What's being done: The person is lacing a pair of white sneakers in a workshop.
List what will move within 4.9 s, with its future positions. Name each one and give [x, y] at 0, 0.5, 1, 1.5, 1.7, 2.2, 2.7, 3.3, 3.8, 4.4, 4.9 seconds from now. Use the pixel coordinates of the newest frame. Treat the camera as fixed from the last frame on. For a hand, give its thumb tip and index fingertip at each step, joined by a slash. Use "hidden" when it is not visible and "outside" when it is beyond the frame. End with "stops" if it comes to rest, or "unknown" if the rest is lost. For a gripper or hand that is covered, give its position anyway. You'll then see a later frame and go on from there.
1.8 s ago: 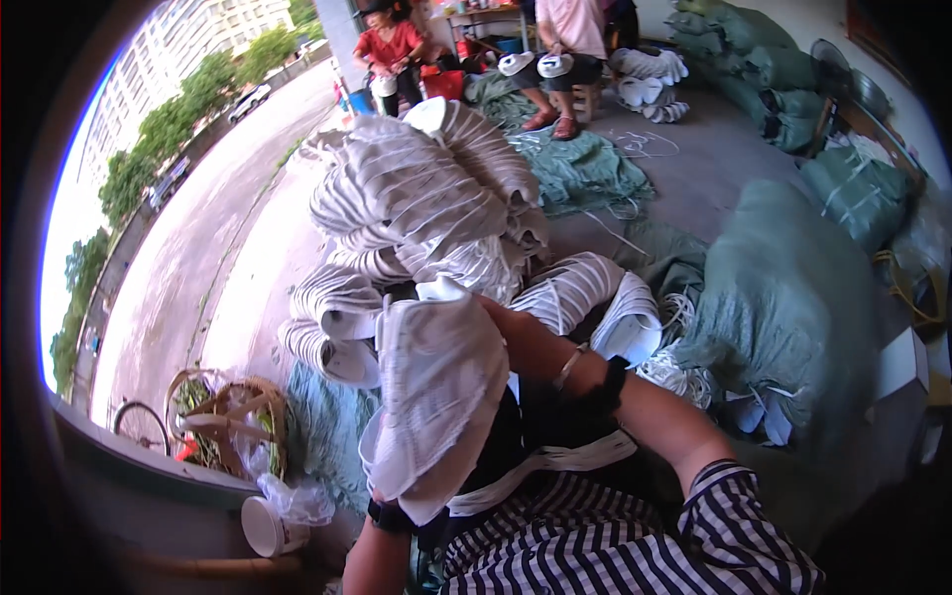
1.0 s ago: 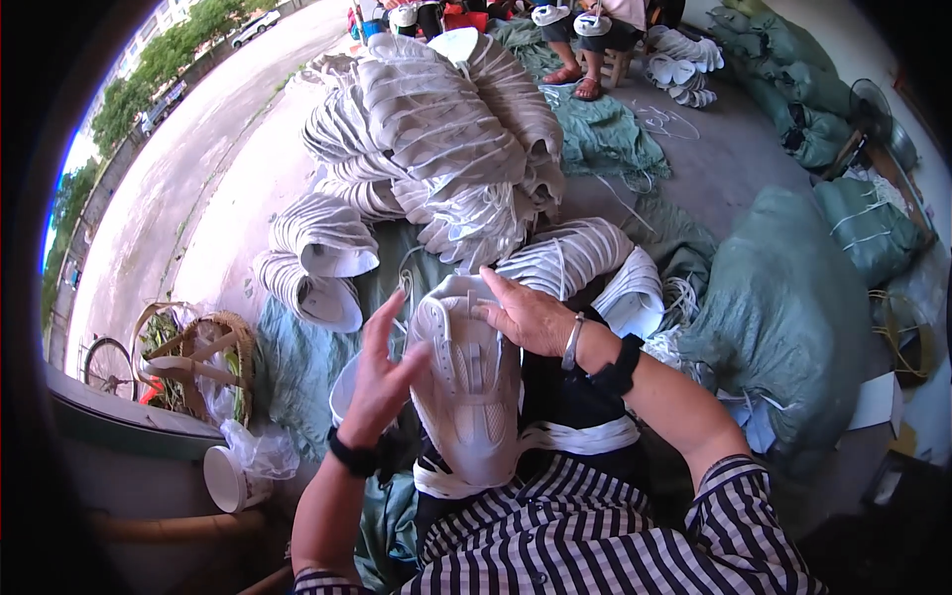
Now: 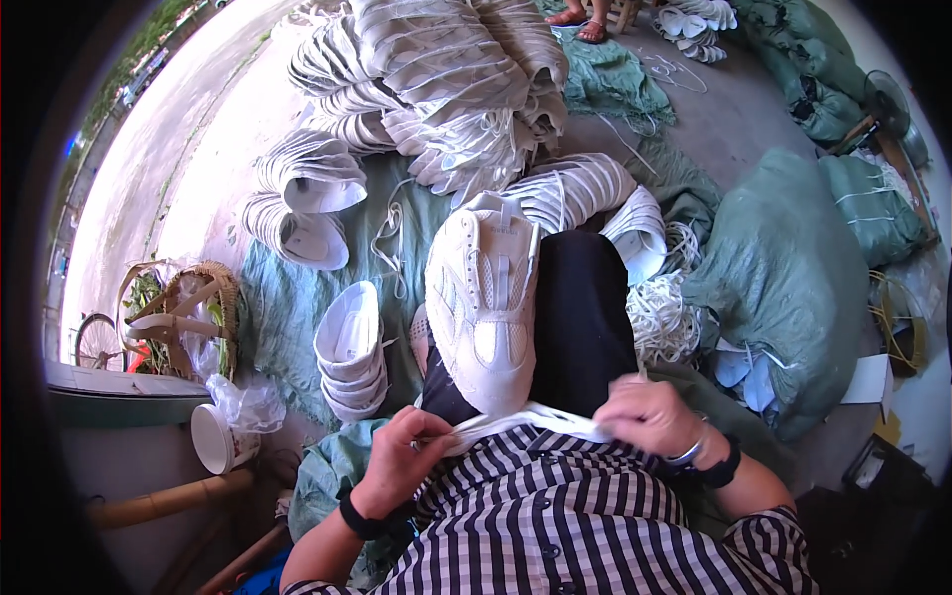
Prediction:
white sneaker upper: [483, 305] [483, 305] [483, 305] [483, 305] [483, 305] [483, 305] [483, 305] [495, 296] [495, 288] [496, 288] [492, 294]
flat white shoelace: [524, 416] [540, 382] [561, 338] [537, 350] [551, 318] [618, 318] [520, 291] [515, 312] [521, 308] [514, 311] [501, 296]
left hand: [450, 440]/[444, 432] [408, 399]/[411, 392] [459, 394]/[463, 385] [472, 362]/[474, 359] [462, 351]/[461, 351] [514, 353]/[515, 342] [538, 376]/[537, 367] [493, 314]/[475, 312] [491, 317]/[497, 293] [491, 320]/[492, 312] [332, 242]/[351, 243]
right hand: [605, 426]/[601, 421] [664, 356]/[653, 362] [651, 320]/[651, 297] [589, 340]/[584, 344] [635, 297]/[644, 299] [537, 355]/[520, 316] [522, 286]/[523, 290] [529, 302]/[530, 305] [524, 308]/[526, 306] [522, 312]/[522, 310] [582, 346]/[578, 351]

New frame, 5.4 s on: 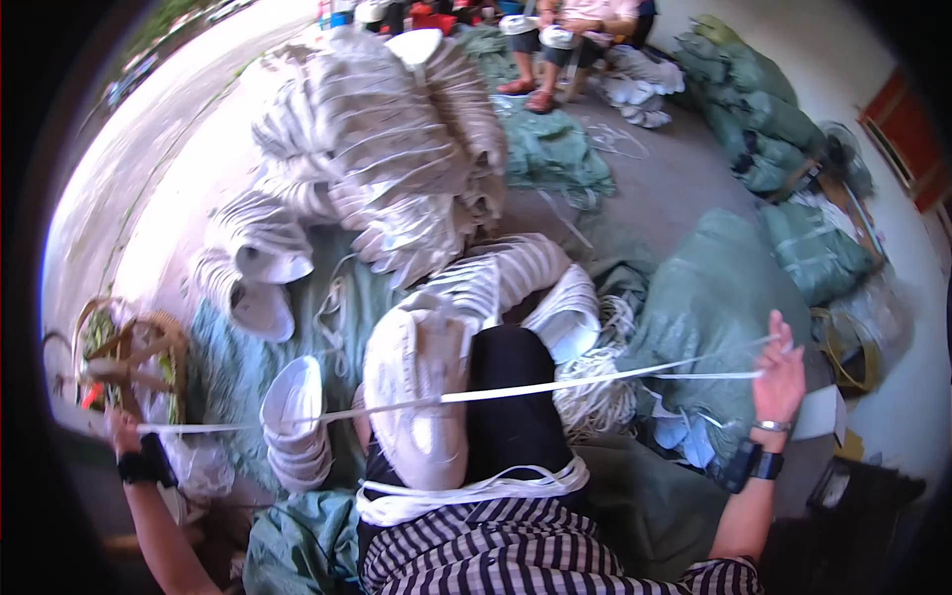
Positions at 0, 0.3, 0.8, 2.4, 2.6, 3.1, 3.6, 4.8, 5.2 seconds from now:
white sneaker upper: [418, 391] [418, 391] [418, 391] [425, 391] [422, 389] [426, 397] [430, 371] [467, 361] [502, 356]
flat white shoelace: [446, 399] [490, 402] [498, 396] [452, 392] [458, 402] [449, 408] [436, 404] hidden hidden
left hand: [117, 389]/[118, 389] [192, 224]/[194, 222] [199, 221]/[201, 214] [441, 381]/[433, 368] [445, 394]/[442, 381] [446, 403]/[440, 408] [443, 407]/[427, 401] [427, 390]/[422, 395] [425, 396]/[399, 390]
right hand: [798, 343]/[782, 319] [813, 374]/[796, 373] [765, 373]/[761, 369] [466, 395]/[469, 392] [469, 410]/[472, 405] [468, 413]/[468, 412] [439, 406]/[436, 417] [442, 404]/[442, 394] [420, 401]/[436, 386]

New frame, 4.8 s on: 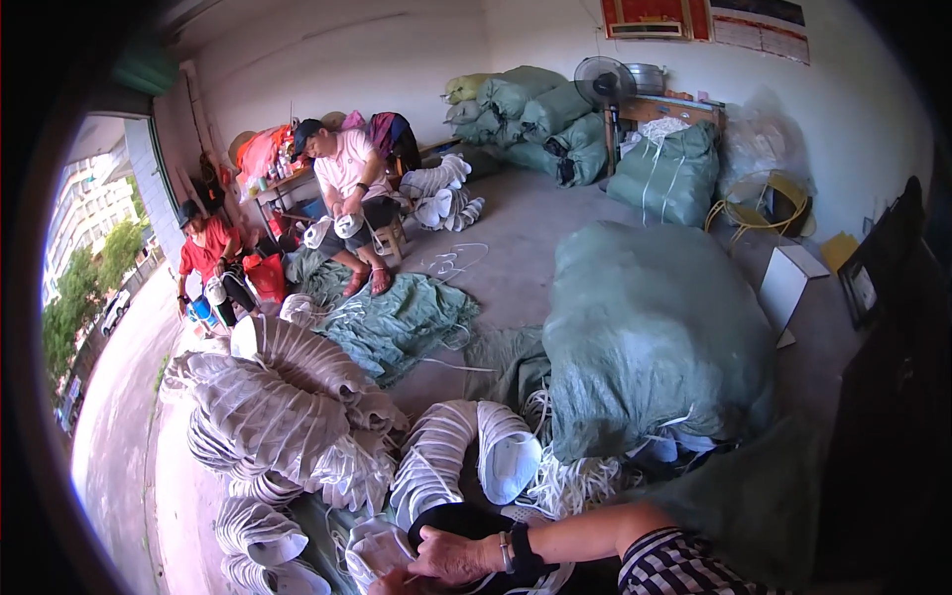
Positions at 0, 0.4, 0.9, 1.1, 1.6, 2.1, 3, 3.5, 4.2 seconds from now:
white sneaker upper: [381, 556] [380, 549] [377, 536] [362, 567] [362, 567] [362, 567] [367, 591] [375, 569] [378, 565]
flat white shoelace: hidden hidden hidden hidden [443, 554] [425, 578] [417, 585] [468, 539] [471, 535]
left hand: [415, 574]/[417, 579] [418, 579]/[401, 584] [338, 565]/[352, 570] [363, 574]/[354, 562] [370, 592]/[376, 588] outside outside outside outside/[393, 580]
right hand: [431, 578]/[427, 571] [419, 583]/[423, 568] [374, 568]/[374, 564] [386, 548]/[387, 558] [538, 372]/[532, 382] [462, 584]/[472, 584] [402, 576]/[413, 586] [396, 585]/outside [408, 590]/[411, 584]

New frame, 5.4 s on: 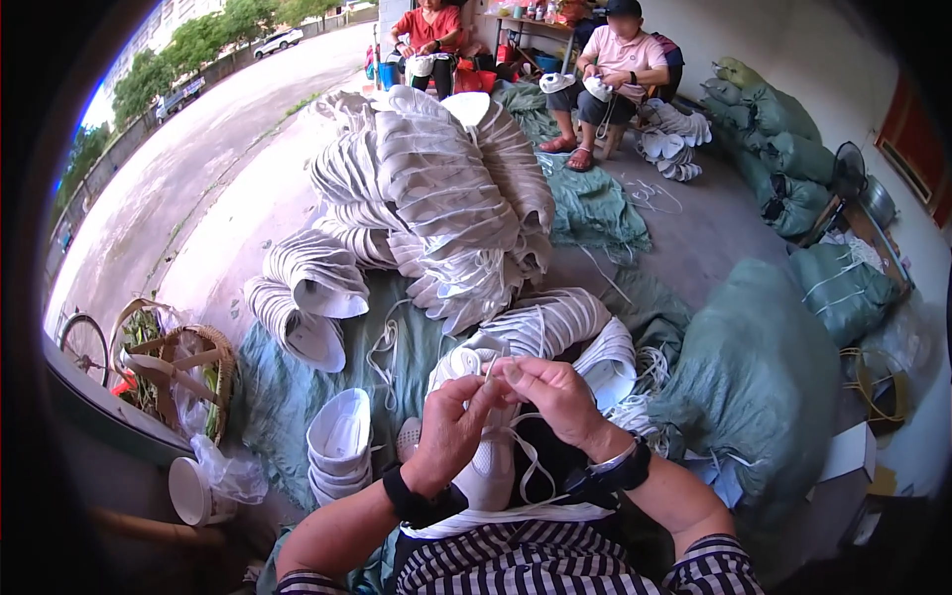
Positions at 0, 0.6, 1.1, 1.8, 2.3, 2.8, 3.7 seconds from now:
flat white shoelace: [513, 424] [570, 362] [555, 387] [522, 438] [521, 417] [512, 425] [518, 368]
left hand: [495, 384]/[507, 394] [491, 451]/[484, 392] [510, 430]/[518, 381] [532, 402]/[534, 411] [473, 439]/[481, 432] [471, 441]/[460, 442] [490, 465]/[471, 429]
right hand: [511, 364]/[487, 373] [733, 157]/[725, 149] unknown

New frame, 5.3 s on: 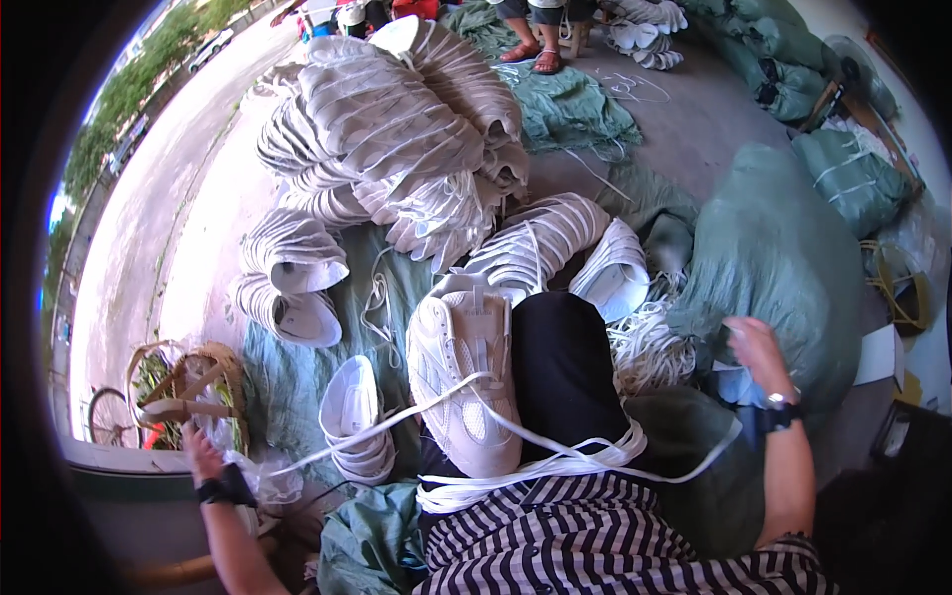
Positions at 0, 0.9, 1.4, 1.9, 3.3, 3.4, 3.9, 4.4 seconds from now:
white sneaker upper: [464, 375] [461, 374] [464, 379] [463, 375] [438, 340] [438, 339] [435, 359] [466, 373]
flat white shoelace: [473, 381] [478, 387] [477, 388] [476, 385] [468, 391] [467, 391] [474, 397] [498, 409]
left hand: [189, 422]/[199, 426] [434, 385]/[442, 385] [445, 397]/[445, 404] [446, 378]/[444, 393] [428, 396]/[450, 365] [426, 403]/[442, 373] [454, 373]/[450, 361] [482, 372]/[490, 347]
right hand: [733, 320]/[727, 321] [524, 374]/[526, 371] [523, 378]/[521, 371] [519, 375]/[520, 369] [498, 373]/[492, 361] [500, 374]/[496, 363] [508, 379]/[505, 370] [519, 379]/[508, 368]

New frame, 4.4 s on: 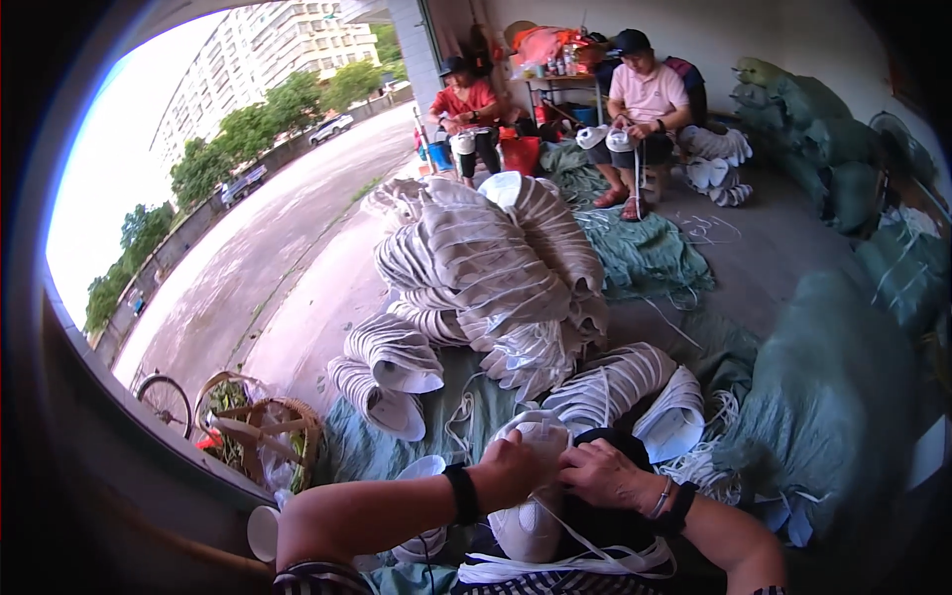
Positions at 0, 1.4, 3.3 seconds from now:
flat white shoelace: [547, 510] [534, 490] [547, 476]
left hand: [541, 480]/[552, 463] [539, 427]/[542, 438] [512, 474]/[514, 471]
right hand: [570, 490]/[562, 480] [580, 491]/[579, 480] [592, 485]/[585, 479]

